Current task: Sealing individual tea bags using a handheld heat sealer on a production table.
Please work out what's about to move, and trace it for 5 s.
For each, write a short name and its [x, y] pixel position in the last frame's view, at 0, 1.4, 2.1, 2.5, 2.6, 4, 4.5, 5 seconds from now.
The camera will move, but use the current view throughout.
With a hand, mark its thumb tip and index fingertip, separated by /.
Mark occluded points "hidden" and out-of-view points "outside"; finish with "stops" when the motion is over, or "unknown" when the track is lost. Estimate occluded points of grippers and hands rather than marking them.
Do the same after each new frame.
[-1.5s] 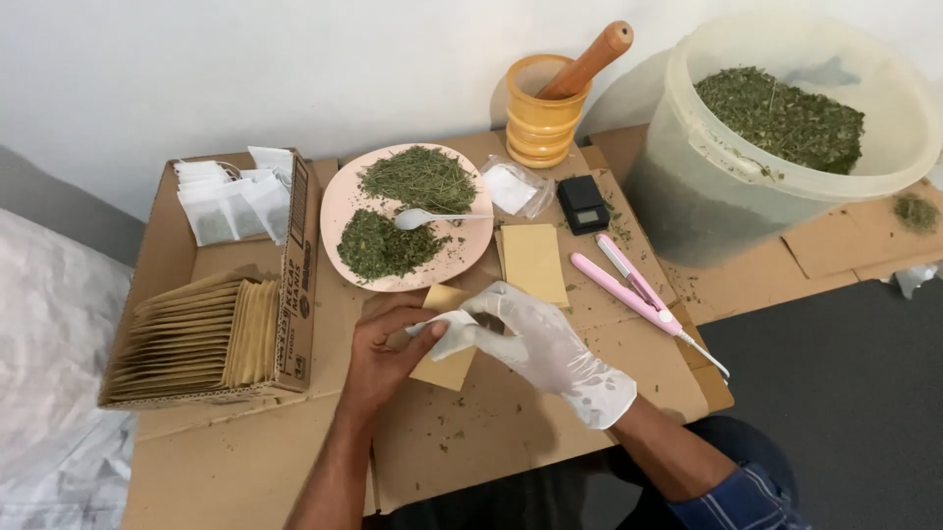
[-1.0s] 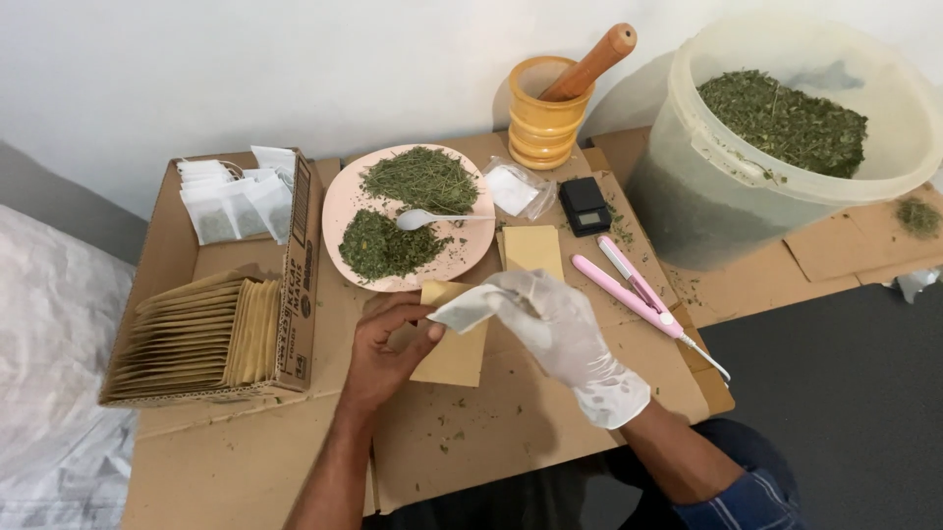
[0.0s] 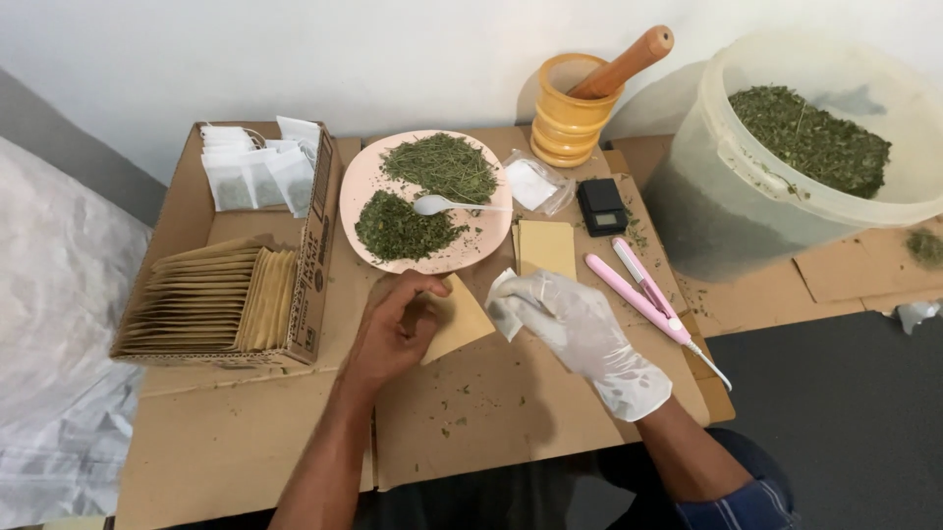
white herb-filled tea bag: [505, 305] [512, 348] [514, 356] [515, 351] [522, 356] hidden hidden hidden
kraft paper pouch: [455, 318] [478, 324] [477, 328] [487, 325] [491, 327] [501, 363] [490, 370] [489, 380]
left hand: [432, 310]/[445, 291] [498, 339]/[497, 292] [497, 352]/[495, 294] [499, 349]/[505, 293] [506, 351]/[514, 297] [531, 378]/[542, 331] [521, 396]/[537, 347] [512, 406]/[522, 350]
right hand: [506, 303]/[495, 289] [497, 301]/[503, 312] [502, 302]/[508, 324] [503, 320]/[495, 313] [507, 318]/[505, 322] [519, 347]/[522, 350] [493, 366]/[491, 368] [521, 377]/[469, 358]

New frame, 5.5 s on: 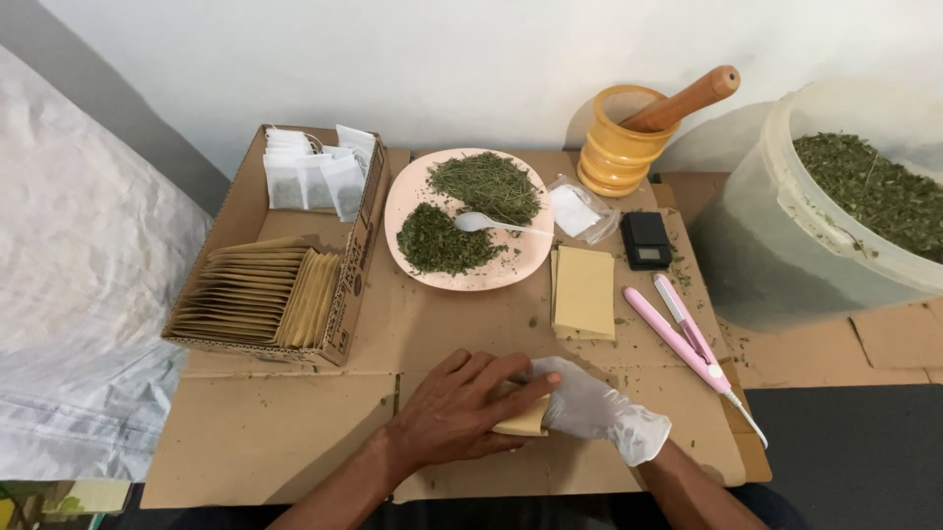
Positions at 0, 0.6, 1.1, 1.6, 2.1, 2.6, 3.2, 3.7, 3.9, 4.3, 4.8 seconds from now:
white herb-filled tea bag: hidden hidden [548, 331] [537, 345] [526, 341] [512, 320] [534, 309] [533, 319] hidden hidden hidden
kraft paper pouch: [517, 412] [518, 407] [470, 365] [484, 374] [496, 379] [492, 349] [518, 331] [522, 337] [519, 336] [504, 311] [479, 295]
left hand: [535, 439]/[552, 377] [540, 438]/[549, 374] [496, 386]/[484, 311] [509, 403]/[495, 316] [521, 409]/[504, 317] [520, 372]/[487, 287] [540, 350]/[520, 283] [541, 353]/[528, 290] [533, 347]/[527, 287] [507, 324]/[512, 271] [501, 304]/[493, 257]
right hand: [508, 398]/[499, 390] [511, 372]/[497, 357] [567, 332]/[564, 307] [547, 339]/[538, 325] [533, 345]/[525, 323] [517, 336]/[504, 326] [532, 320]/[537, 300] [540, 323]/[531, 306] [530, 340]/[523, 319] [474, 333]/[477, 301] [464, 314]/[469, 291]

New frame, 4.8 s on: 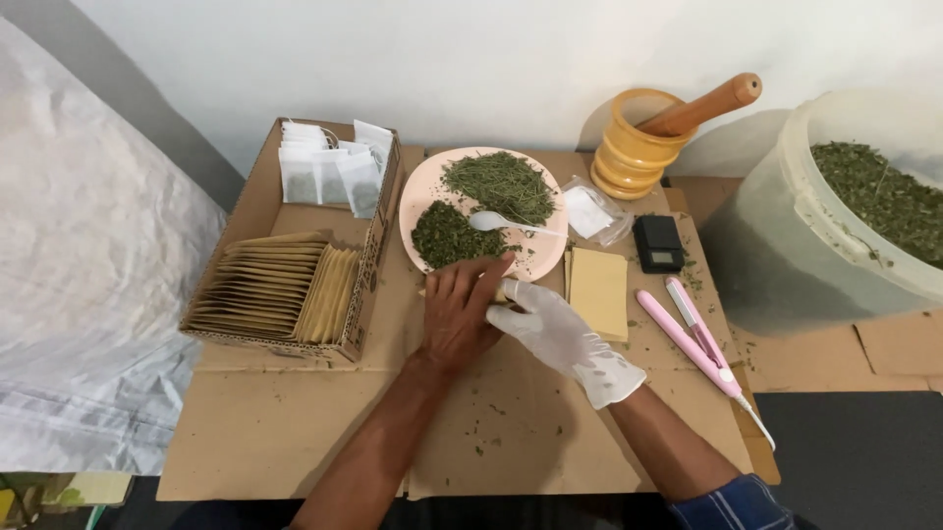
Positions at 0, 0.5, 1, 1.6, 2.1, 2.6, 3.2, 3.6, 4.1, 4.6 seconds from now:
kraft paper pouch: [495, 293] [495, 280] [499, 291] [498, 296] [497, 304] [499, 298] [527, 299] [517, 296] [534, 301] [531, 350]
left hand: [517, 303]/[512, 255] [467, 274]/[482, 257] [483, 287]/[459, 222] [437, 267]/[477, 235] [489, 298]/[504, 281] [485, 296]/[499, 290] [505, 324]/[507, 313] [498, 313]/[499, 304] [522, 325]/[523, 308] [530, 334]/[533, 330]
right hand: [479, 312]/[484, 288] [528, 298]/[530, 277] [509, 320]/[499, 300] [507, 319]/[504, 274] [512, 317]/[495, 293] [505, 314]/[518, 291] [550, 315]/[571, 284] [556, 314]/[564, 288] [551, 320]/[565, 298] [553, 343]/[570, 352]

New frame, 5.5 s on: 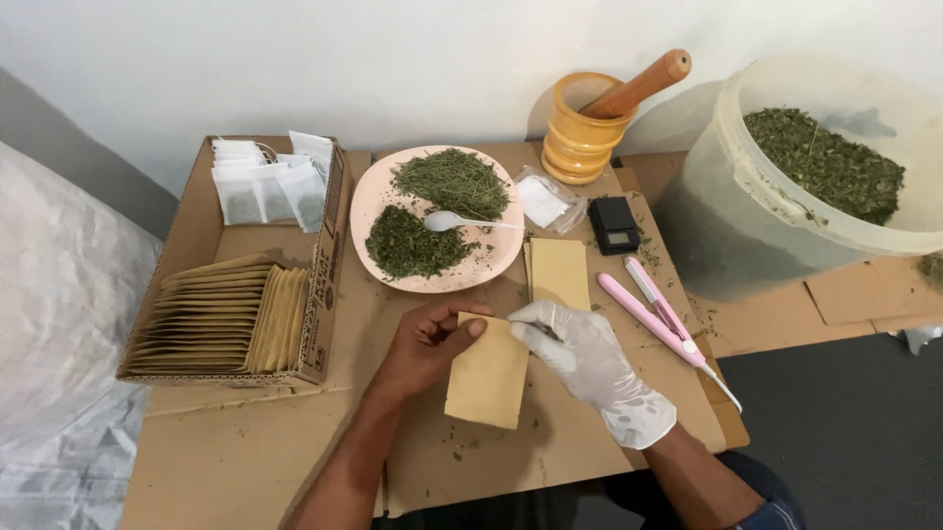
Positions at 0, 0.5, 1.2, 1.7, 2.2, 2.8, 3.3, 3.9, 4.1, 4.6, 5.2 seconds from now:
kraft paper pouch: [488, 371] [501, 368] [506, 375] [497, 371] [501, 362] [495, 358] [494, 349] [503, 335] [492, 319] [485, 317] [499, 330]
pink handheld heat sealer: [651, 312] [651, 312] [651, 312] [651, 312] [651, 312] [651, 312] [651, 312] [651, 312] [651, 312] [652, 308] [583, 317]
left hand: [479, 325]/[489, 310] [476, 323]/[485, 310] [465, 333]/[483, 336] [476, 327]/[490, 312] [492, 333]/[496, 277] [484, 320]/[490, 306] [492, 340]/[487, 294] [499, 339]/[506, 322] [486, 317]/[483, 322] [475, 313]/[474, 318] [499, 325]/[500, 323]
right hand: [509, 326]/[507, 321] [506, 326]/[497, 309] [528, 333]/[513, 324] [526, 333]/[514, 322] [501, 335]/[503, 318] [514, 328]/[517, 332] [515, 335]/[509, 313] [534, 301]/[528, 304] [580, 296]/[599, 269] [641, 330]/[670, 306] [561, 351]/[582, 280]

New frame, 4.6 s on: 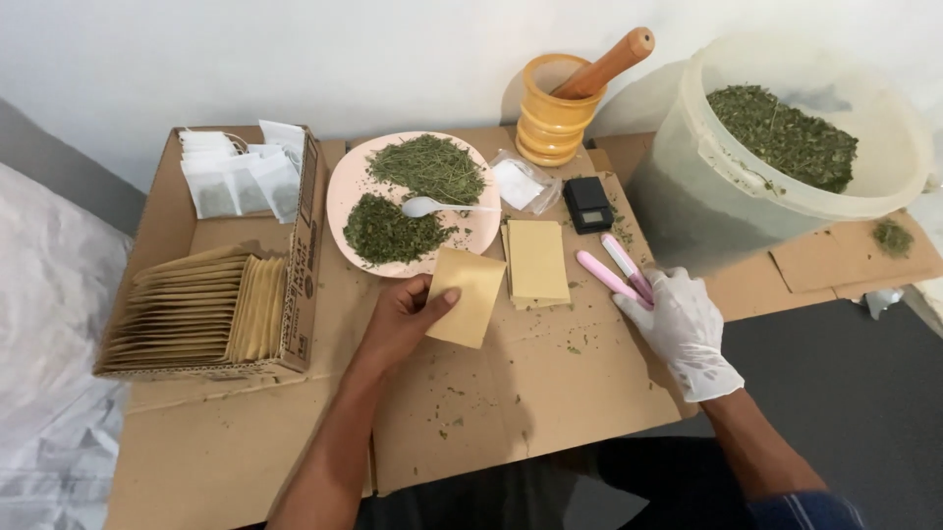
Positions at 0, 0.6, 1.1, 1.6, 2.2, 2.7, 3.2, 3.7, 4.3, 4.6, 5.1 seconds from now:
kraft paper pouch: [464, 297] [477, 308] [482, 317] [483, 320] [477, 335] [473, 334] stops
pink handheld heat sealer: [626, 283] [563, 289] [532, 286] [534, 290] [517, 303] [513, 301] stops
left hand: [454, 293]/[453, 299] [477, 304]/[479, 302] [461, 318]/[465, 311] [475, 316]/[476, 284] [476, 326]/[478, 293] [475, 317]/[478, 286] stops
right hand: [616, 305]/[643, 281] [537, 325]/[556, 256] [516, 313]/[524, 268] [519, 310]/[520, 279] [503, 325]/[500, 297] [504, 324]/[500, 293] [506, 327]/[499, 289] [507, 321]/[501, 293] [502, 321]/[497, 287] stops

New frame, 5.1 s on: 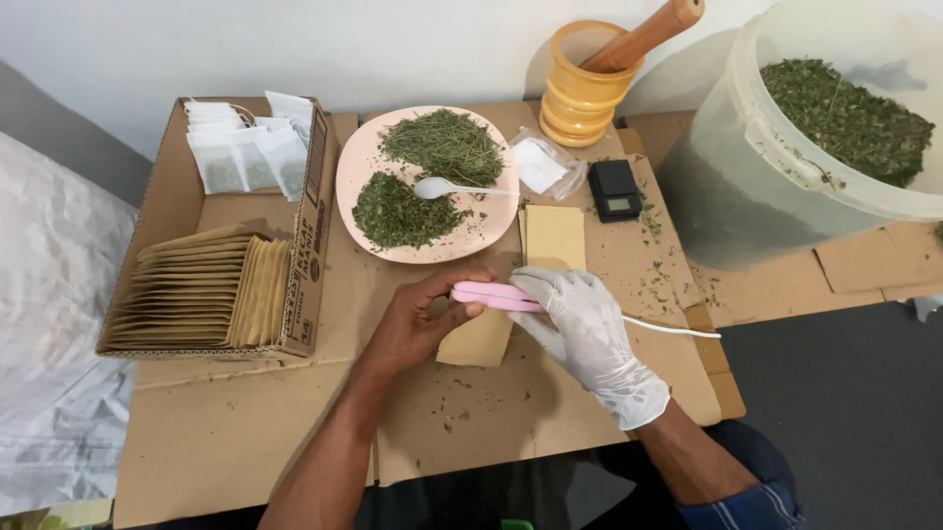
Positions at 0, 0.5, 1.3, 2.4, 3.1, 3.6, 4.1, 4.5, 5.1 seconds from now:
kraft paper pouch: [477, 330] [484, 298] [485, 299] [481, 316] [471, 332] [479, 320] stops
pink handheld heat sealer: [522, 299] [535, 283] [533, 299] [529, 298] [522, 298] [520, 295] stops
left hand: [483, 309]/[489, 275] [487, 318]/[490, 278] [479, 314]/[480, 303] [468, 290]/[483, 284] [471, 295]/[478, 256] [472, 296]/[482, 265] [464, 296]/[480, 266] [467, 294]/[481, 264] [467, 298]/[469, 250]
right hand: [512, 318]/[510, 281] [528, 296]/[532, 267] [534, 298]/[520, 305] [528, 302]/[518, 289] [511, 312]/[519, 280] [517, 314]/[519, 281] stops

